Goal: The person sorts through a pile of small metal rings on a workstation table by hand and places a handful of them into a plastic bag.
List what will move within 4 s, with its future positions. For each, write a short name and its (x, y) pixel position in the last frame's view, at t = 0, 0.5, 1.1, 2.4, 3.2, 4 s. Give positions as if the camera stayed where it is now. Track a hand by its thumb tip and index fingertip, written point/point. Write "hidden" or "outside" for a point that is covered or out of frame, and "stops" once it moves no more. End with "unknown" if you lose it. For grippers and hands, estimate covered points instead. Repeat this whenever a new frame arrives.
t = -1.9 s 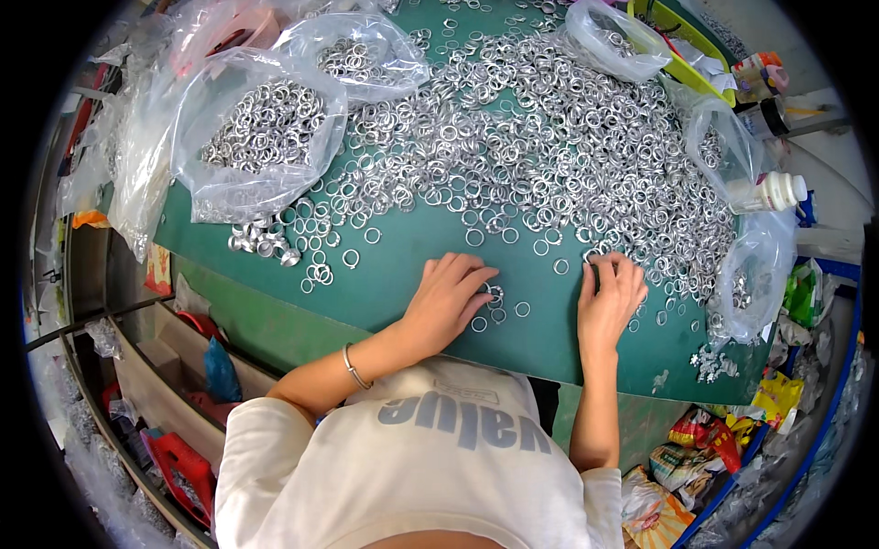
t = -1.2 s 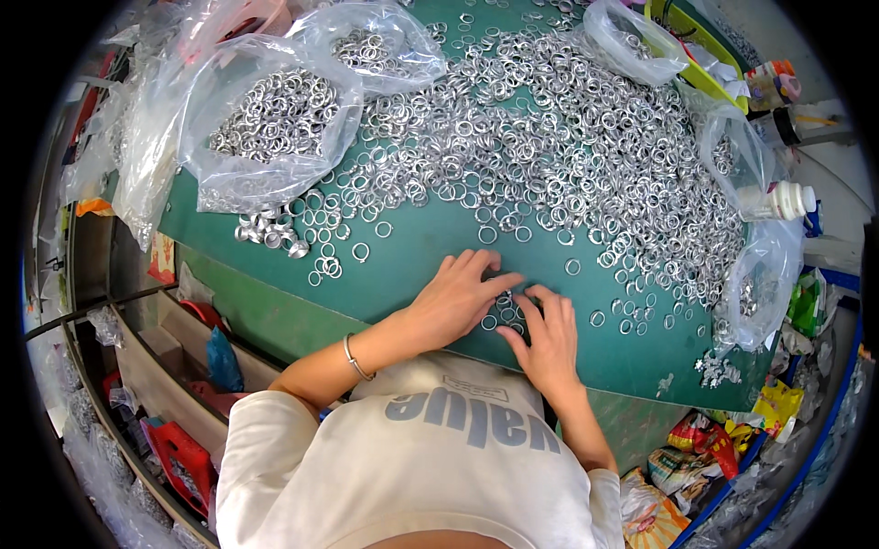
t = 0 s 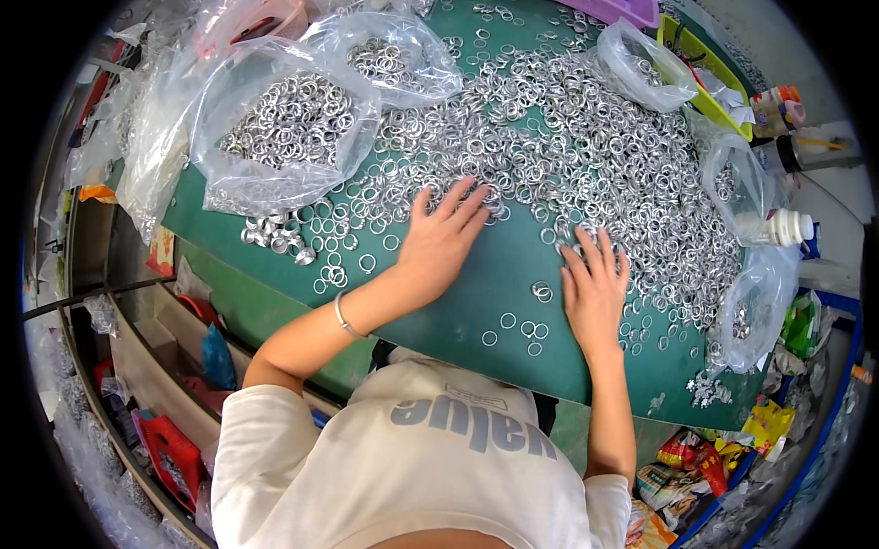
left hand: (463, 237)/(487, 211) (455, 253)/(482, 228) (489, 267)/(507, 245) (534, 282)/(557, 272) (508, 274)/(522, 259) (465, 200)/(479, 179)
right hand: (564, 271)/(567, 247) (519, 286)/(522, 252) (575, 262)/(583, 250) (587, 289)/(591, 270) (568, 288)/(572, 270) (555, 288)/(560, 278)

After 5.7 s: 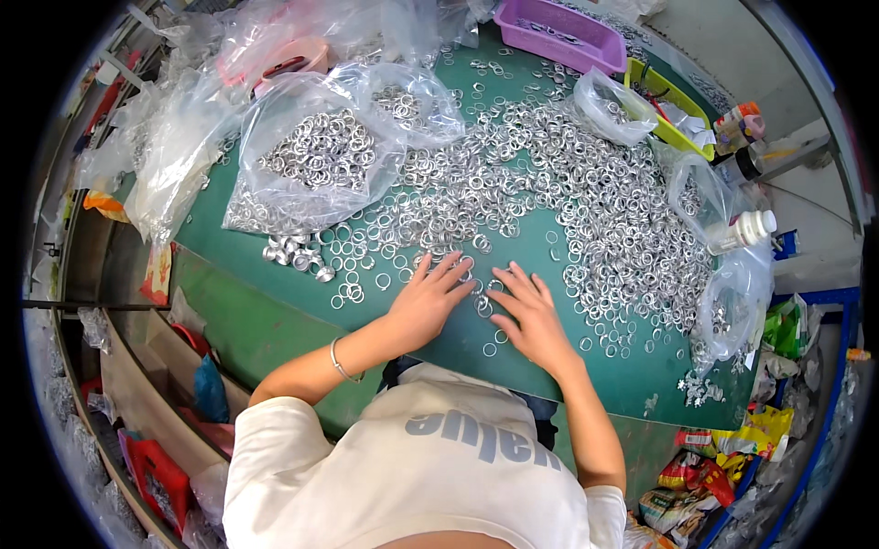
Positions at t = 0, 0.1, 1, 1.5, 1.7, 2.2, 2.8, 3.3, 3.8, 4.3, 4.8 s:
left hand: (451, 297)/(469, 277) (434, 302)/(452, 282) (443, 326)/(452, 304) (452, 339)/(460, 320) (437, 340)/(443, 318) (436, 306)/(441, 281) (427, 302)/(435, 274) (410, 323)/(412, 301) (406, 300)/(404, 280) (428, 332)/(427, 318) (418, 324)/(433, 300)
right hand: (493, 316)/(494, 282) (504, 308)/(506, 281) (495, 305)/(494, 298) (478, 328)/(478, 314) (471, 303)/(476, 288) (471, 317)/(469, 298) (472, 315)/(470, 287) (449, 312)/(451, 285) (437, 288)/(434, 268) (461, 285)/(463, 273) (473, 305)/(472, 283)

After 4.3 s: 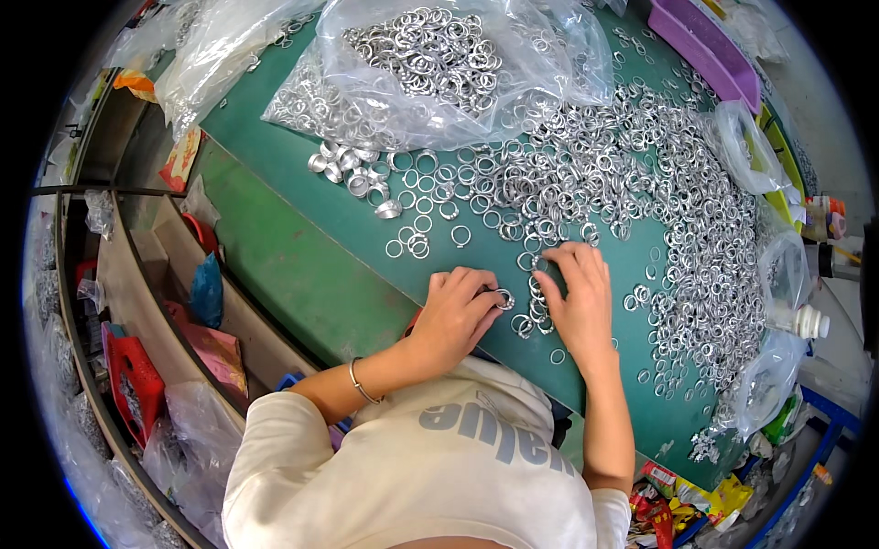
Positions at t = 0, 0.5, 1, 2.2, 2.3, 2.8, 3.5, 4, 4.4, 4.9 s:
left hand: (492, 311)/(499, 297) (482, 299)/(511, 278) (494, 296)/(521, 278) (497, 297)/(511, 285) (505, 294)/(527, 275) (518, 254)/(537, 233) (515, 258)/(530, 243) (507, 281)/(535, 266) (522, 276)/(548, 261) (496, 212)/(506, 198)
right hand: (547, 271)/(556, 260) (555, 299)/(562, 275) (554, 284)/(541, 265) (568, 265)/(571, 260) (591, 268)/(595, 259) (629, 266)/(637, 256) (588, 298)/(595, 292) (598, 252)/(604, 243) (571, 301)/(576, 289) (628, 262)/(634, 263)

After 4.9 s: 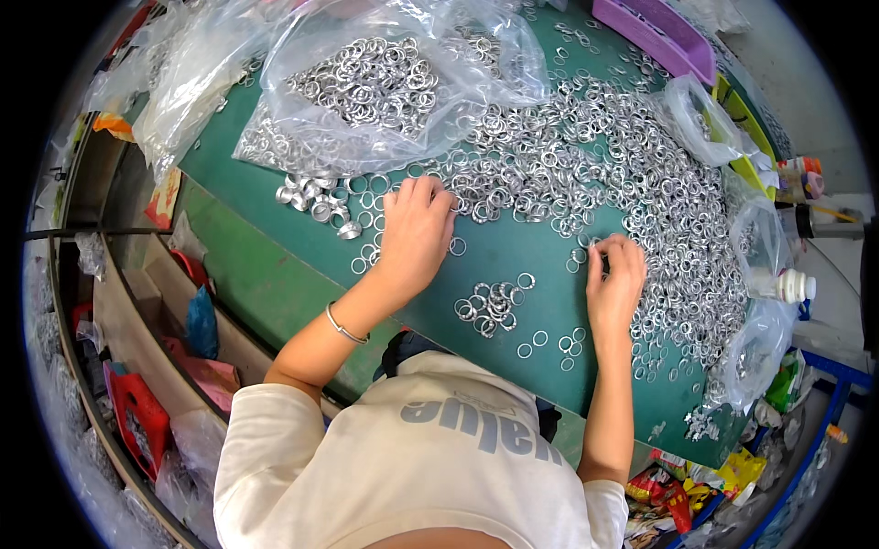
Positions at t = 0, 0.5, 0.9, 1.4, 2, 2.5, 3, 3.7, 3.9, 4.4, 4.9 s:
handful of small metal rings: (489, 306) (489, 306) (497, 306) (508, 307) (488, 307) (469, 307) (432, 346) (407, 361) (394, 366) (435, 331) hidden
left hand: (451, 221)/(457, 207) (479, 269)/(496, 246) (514, 305)/(541, 283) (504, 292)/(525, 274) (456, 370)/(464, 368) (437, 301)/(484, 331) (449, 325)/(459, 345) (423, 330)/(424, 351) (410, 330)/(415, 356) (445, 293)/(464, 305) (303, 76)/(334, 76)
right hand: (588, 251)/(595, 251) (575, 241)/(581, 240) (557, 244)/(562, 238) (568, 267)/(574, 263) (510, 309)/(515, 267) (461, 340)/(457, 298) (443, 398)/(412, 378) (382, 265)/(384, 249) (404, 259)/(411, 253) (497, 272)/(501, 258) (567, 314)/(571, 303)

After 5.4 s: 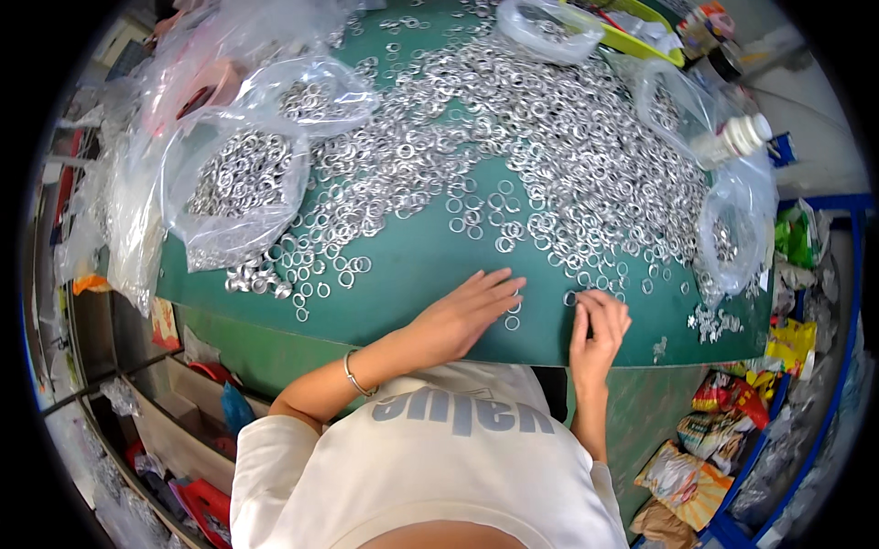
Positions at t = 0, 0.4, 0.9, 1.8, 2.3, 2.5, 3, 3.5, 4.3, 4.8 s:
left hand: (495, 323)/(517, 301) (486, 337)/(504, 321) (499, 238)/(515, 214) (473, 217)/(476, 208) (470, 219)/(479, 200) (496, 211)/(506, 191) (477, 288)/(490, 265) (462, 256)/(480, 228) (463, 227)/(479, 203) (449, 242)/(465, 220)
right hand: (576, 309)/(578, 298) (561, 311)/(569, 297) (540, 267)/(564, 224) (569, 254)/(571, 241) (518, 295)/(518, 271) (535, 234)/(538, 207) (528, 214)/(537, 194) (524, 225)/(531, 205) (499, 196)/(504, 175) (485, 287)/(487, 256)

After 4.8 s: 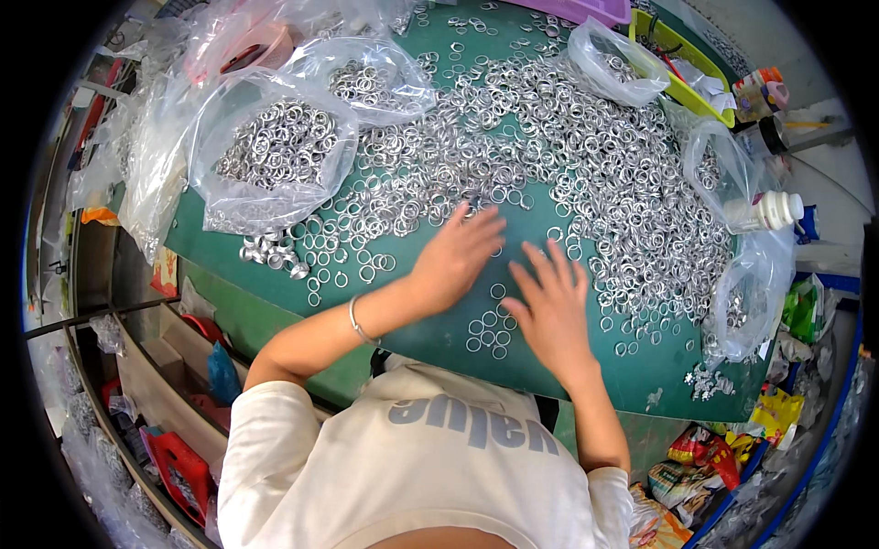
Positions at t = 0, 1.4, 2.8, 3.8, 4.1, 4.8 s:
left hand: (477, 257)/(497, 239) (417, 287)/(432, 264) (449, 241)/(460, 220) (448, 223)/(457, 198) (455, 258)/(475, 226) (431, 217)/(419, 173)
right hand: (503, 310)/(512, 279) (472, 300)/(468, 266) (509, 220)/(506, 192) (491, 226)/(490, 197) (503, 232)/(501, 204) (446, 203)/(436, 169)

